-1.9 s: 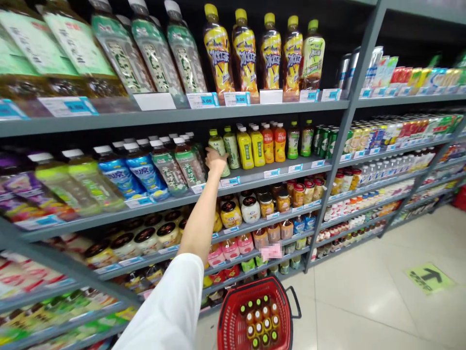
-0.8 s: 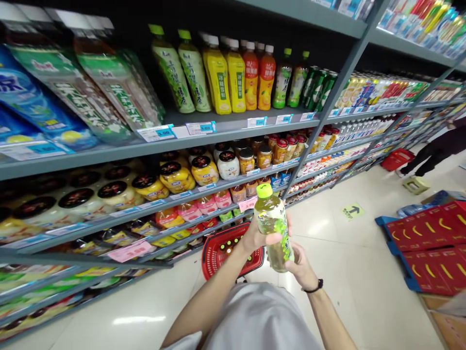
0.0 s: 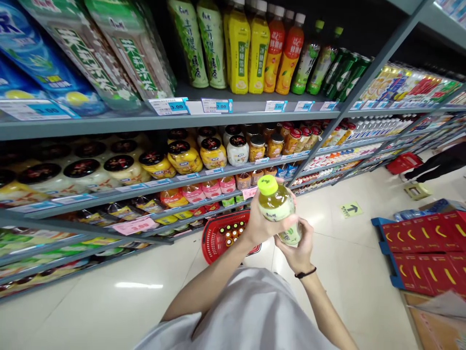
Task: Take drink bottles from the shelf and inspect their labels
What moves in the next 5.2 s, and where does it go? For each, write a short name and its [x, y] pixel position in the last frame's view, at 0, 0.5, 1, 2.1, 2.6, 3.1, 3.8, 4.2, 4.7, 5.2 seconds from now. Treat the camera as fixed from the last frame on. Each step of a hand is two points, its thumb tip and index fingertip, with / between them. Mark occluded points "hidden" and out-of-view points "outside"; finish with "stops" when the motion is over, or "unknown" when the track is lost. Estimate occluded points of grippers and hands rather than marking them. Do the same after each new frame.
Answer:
light green tea bottle with lime cap: [279, 211] [259, 210] [245, 204] [269, 209] [276, 212] [294, 219] [339, 230] [357, 246] [378, 265] [387, 264]
left hand: [300, 225]/[285, 183] [255, 189]/[266, 173] [247, 180]/[247, 174] [270, 191]/[267, 178] [291, 220]/[289, 200] [305, 213]/[303, 196] [352, 216]/[348, 210] [371, 227]/[364, 222] [361, 226]/[352, 223] [381, 236]/[365, 227]
right hand: [277, 234]/[296, 219] [274, 251]/[259, 242] unknown

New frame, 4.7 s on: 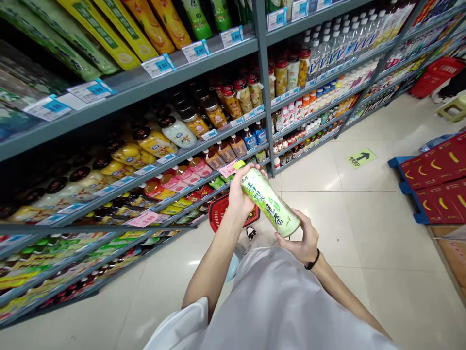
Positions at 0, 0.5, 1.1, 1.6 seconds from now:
light green tea bottle with lime cap: [268, 201] [269, 197] [268, 192] [254, 197]
left hand: [253, 166]/[253, 166] [254, 170]/[257, 166] [250, 158]/[262, 164] [233, 172]/[254, 177]
right hand: [277, 232]/[292, 211] [294, 206]/[276, 229] [278, 225]/[285, 202] [265, 227]/[269, 206]

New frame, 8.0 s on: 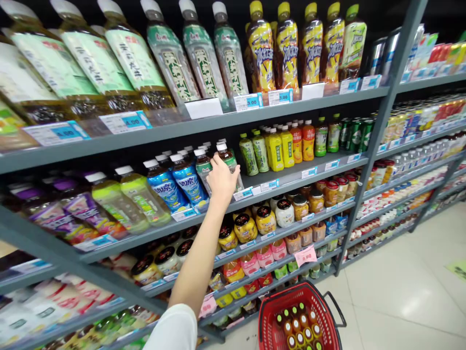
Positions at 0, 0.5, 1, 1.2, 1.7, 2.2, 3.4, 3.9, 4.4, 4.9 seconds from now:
dark green jasmine tea bottle with white cap: [229, 166] [231, 171] [269, 247] [289, 275] [297, 299] [296, 301] [295, 295] [291, 302] [273, 303] [272, 300]
left hand: [237, 165]/[216, 153] [241, 173]/[223, 163] [267, 232]/[262, 224] [281, 249]/[282, 246] [290, 288]/[295, 260] [288, 291]/[291, 262] [285, 290]/[297, 260] [273, 284]/[289, 262] [262, 308]/[278, 272] [264, 312]/[281, 269]

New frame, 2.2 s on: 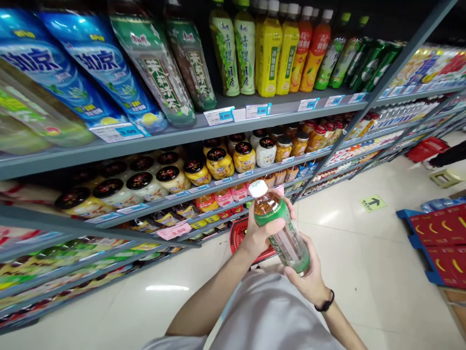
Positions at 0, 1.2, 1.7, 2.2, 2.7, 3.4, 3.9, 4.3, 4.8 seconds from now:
dark green jasmine tea bottle with white cap: [281, 228] [278, 224] [272, 229] [257, 231] [257, 230] [284, 235] [320, 239] [359, 242] [381, 246]
left hand: [285, 223]/[283, 197] [277, 222]/[286, 196] [261, 217]/[277, 198] [253, 239]/[267, 206] [258, 244]/[271, 204] [297, 246]/[298, 214] [351, 254]/[340, 216] [406, 258]/[381, 218] [430, 256]/[401, 224]
right hand: [285, 265]/[295, 235] [277, 267]/[287, 237] [279, 267]/[278, 240] [263, 271]/[266, 240] [262, 268]/[263, 239] [281, 270]/[287, 238] [315, 277]/[318, 242] [347, 278]/[356, 252] [377, 286]/[372, 260]

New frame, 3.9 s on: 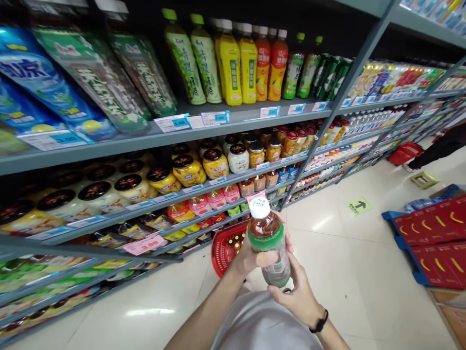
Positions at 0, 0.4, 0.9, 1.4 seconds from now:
dark green jasmine tea bottle with white cap: [269, 245] [309, 247] [330, 249] [335, 256]
left hand: [278, 260]/[284, 220] [335, 261]/[325, 220] [360, 257]/[344, 225] [347, 236]/[337, 211]
right hand: [268, 287]/[277, 249] [303, 286]/[312, 257] [328, 292]/[327, 264] [358, 283]/[326, 289]

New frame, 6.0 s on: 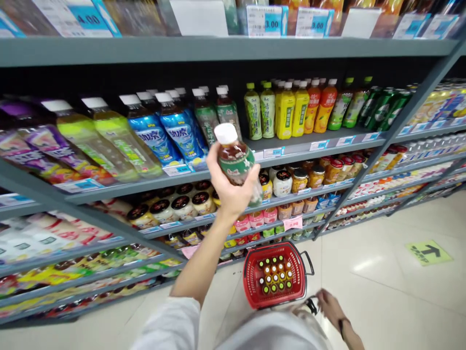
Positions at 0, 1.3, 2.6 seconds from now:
dark green jasmine tea bottle with white cap: [238, 163] [287, 240] [423, 317]
left hand: [257, 168]/[220, 143] [303, 242]/[279, 210] outside/[459, 288]
right hand: [312, 275]/[313, 286] [281, 277]/[295, 253] outside/[400, 325]

